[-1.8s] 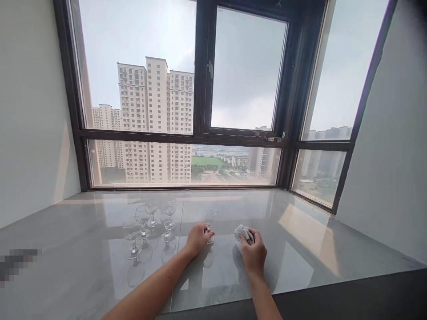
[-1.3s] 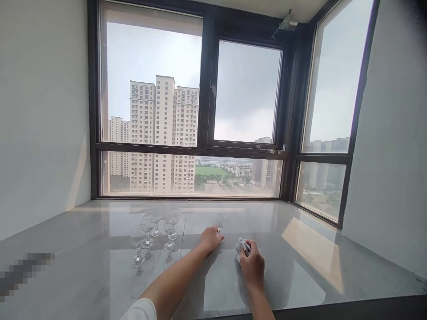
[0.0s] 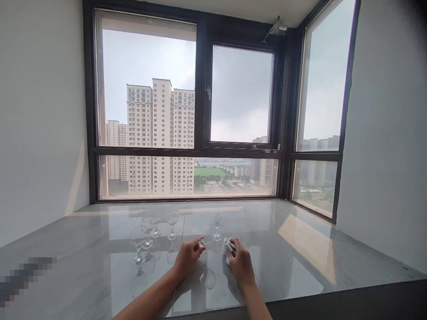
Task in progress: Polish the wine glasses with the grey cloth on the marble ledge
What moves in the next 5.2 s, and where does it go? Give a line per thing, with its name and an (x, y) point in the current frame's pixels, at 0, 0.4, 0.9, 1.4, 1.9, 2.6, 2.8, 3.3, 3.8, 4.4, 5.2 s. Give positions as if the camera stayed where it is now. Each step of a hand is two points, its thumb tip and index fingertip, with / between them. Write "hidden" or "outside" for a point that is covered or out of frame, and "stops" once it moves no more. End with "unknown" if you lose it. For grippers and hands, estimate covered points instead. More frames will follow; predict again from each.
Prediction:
grey cloth: (229, 247) (214, 248) (232, 246) (222, 250) (222, 253) (241, 243) (240, 243) (241, 243) (239, 244) (235, 246) (228, 250)
clear wine glass: (206, 236) (211, 251) (214, 247) (202, 244) (199, 237) (216, 240) (217, 239) (220, 235) stops
clear wine glass: (172, 226) (172, 226) (172, 226) (172, 226) (172, 226) (172, 226) (172, 226) (172, 226) (172, 224) (192, 224) (216, 242)
left hand: (203, 246)/(205, 238) (204, 255)/(208, 253) (207, 253)/(208, 256) (207, 240)/(205, 250) (209, 243)/(207, 248) (219, 247)/(218, 246) (220, 248)/(220, 237) (220, 240)/(218, 237) (175, 225)/(167, 220) (189, 230)/(190, 226) (208, 247)/(212, 240)
right hand: (232, 250)/(227, 244) (220, 254)/(210, 252) (233, 244)/(231, 242) (226, 248)/(225, 247) (225, 251)/(224, 248) (246, 244)/(247, 241) (245, 244)/(246, 241) (245, 243)/(246, 241) (243, 243)/(244, 242) (239, 245)/(239, 242) (229, 249)/(230, 248)

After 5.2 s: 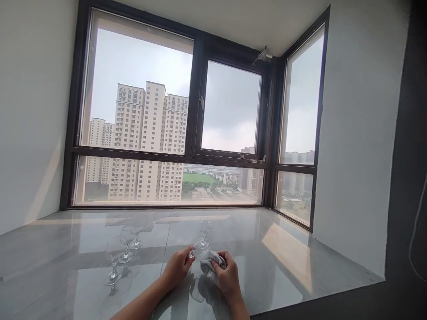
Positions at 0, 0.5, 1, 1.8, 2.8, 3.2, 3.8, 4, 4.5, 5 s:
grey cloth: (213, 261) (213, 260) (214, 261) (225, 262) (226, 261) (227, 261) stops
clear wine glass: (201, 253) (201, 253) (200, 255) (194, 246) (206, 260) stops
clear wine glass: (113, 263) (113, 263) (113, 263) (113, 263) (113, 263) (113, 263) (113, 263) (113, 263) (117, 258) (187, 251)
left hand: (193, 258)/(197, 251) (193, 259)/(195, 258) (192, 264)/(195, 263) (192, 262)/(194, 262) (211, 268)/(210, 263) (212, 265)/(211, 259) (205, 268)/(205, 261) (158, 267)/(161, 260) (123, 262)/(121, 259) (178, 261)/(184, 254)
right hand: (214, 259)/(215, 259) (217, 258)/(218, 257) (217, 256)/(219, 257) (229, 256)/(232, 258) (231, 255)/(235, 259) stops

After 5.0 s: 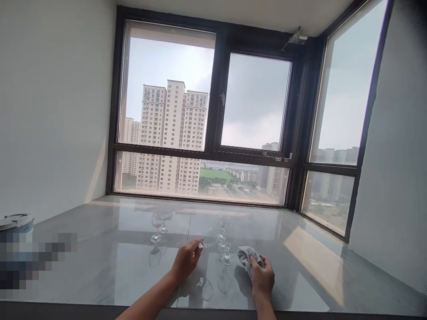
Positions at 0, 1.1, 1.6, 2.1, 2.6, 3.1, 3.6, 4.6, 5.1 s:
grey cloth: (248, 258) (225, 260) (259, 263) (256, 265) (256, 266) (256, 267) (254, 268) (219, 245) (209, 260)
clear wine glass: (208, 240) (210, 246) (196, 236) (207, 234) (211, 225) stops
clear wine glass: (157, 228) (157, 228) (157, 228) (157, 228) (157, 228) (157, 228) (171, 228) (211, 258) (202, 255)
left hand: (200, 247)/(205, 242) (205, 254)/(206, 254) (199, 240)/(196, 248) (206, 243)/(207, 244) (209, 233)/(210, 230) (159, 227)/(152, 220) (173, 235)/(173, 229) (198, 263)/(206, 256) (200, 256)/(202, 258)
right hand: (252, 251)/(256, 256) (229, 258)/(231, 256) (261, 264)/(265, 266) (259, 263)/(260, 265) (260, 264)/(261, 265) (258, 267)/(260, 266) (259, 266)/(260, 266) (223, 247)/(223, 244) (211, 256)/(215, 258)

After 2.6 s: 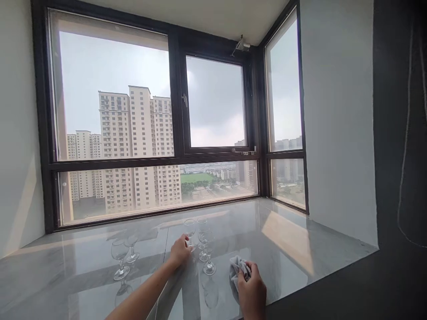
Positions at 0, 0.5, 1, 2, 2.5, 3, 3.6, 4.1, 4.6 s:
grey cloth: (239, 268) (238, 269) (237, 271) (196, 260) (187, 280) (235, 261) (234, 264) stops
clear wine glass: (120, 260) (120, 260) (140, 254) (190, 277) (179, 277) (173, 277) (179, 270) (192, 252) (192, 248)
left hand: (189, 246)/(190, 242) (123, 259)/(112, 252) (143, 262)/(143, 255) (176, 288)/(185, 276) (178, 279)/(180, 280) (182, 274)/(176, 282) (182, 279)/(181, 281) (192, 259)/(192, 260) (190, 257)/(192, 256)
right hand: (242, 265)/(243, 265) (240, 269)/(242, 267) (241, 267)/(243, 267) (200, 260)/(200, 257) (188, 276)/(194, 276) (238, 257)/(242, 259) (236, 259)/(239, 261) stops

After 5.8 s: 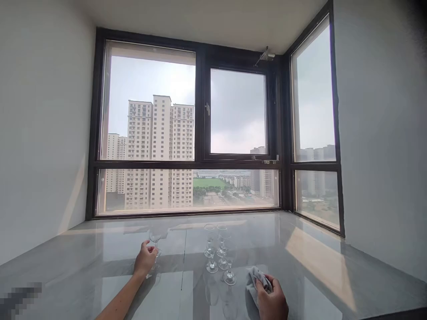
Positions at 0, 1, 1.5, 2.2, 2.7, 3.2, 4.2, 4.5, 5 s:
grey cloth: (258, 280) (256, 278) (256, 275) (222, 276) (221, 292) (265, 276) stops
clear wine glass: (153, 241) (169, 239) (218, 279) (212, 288) (205, 273) (205, 273) (160, 243) stops
left hand: (157, 246)/(151, 241) (167, 248)/(166, 253) (201, 290)/(207, 288) (200, 301)/(203, 303) (205, 284)/(205, 286) (209, 283)/(205, 281) (165, 247)/(162, 250) (159, 252)/(154, 254) (216, 263)/(213, 257)
right hand: (260, 275)/(263, 277) (259, 276)/(261, 276) (256, 276)/(259, 277) (228, 278)/(224, 274) (219, 287)/(223, 288) (266, 272)/(267, 274) (266, 277)/(267, 277) stops

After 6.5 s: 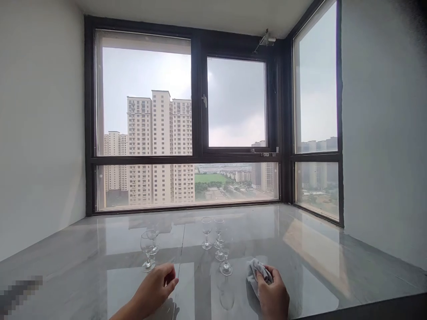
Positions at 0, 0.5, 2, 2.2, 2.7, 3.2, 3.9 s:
clear wine glass: (225, 258) (225, 260) (138, 265) stops
left hand: (176, 279)/(170, 286) (230, 285)/(233, 267) (144, 303)/(152, 279) (141, 304)/(152, 277) (137, 298)/(148, 273) (169, 308)/(175, 288) (226, 276)/(221, 259)

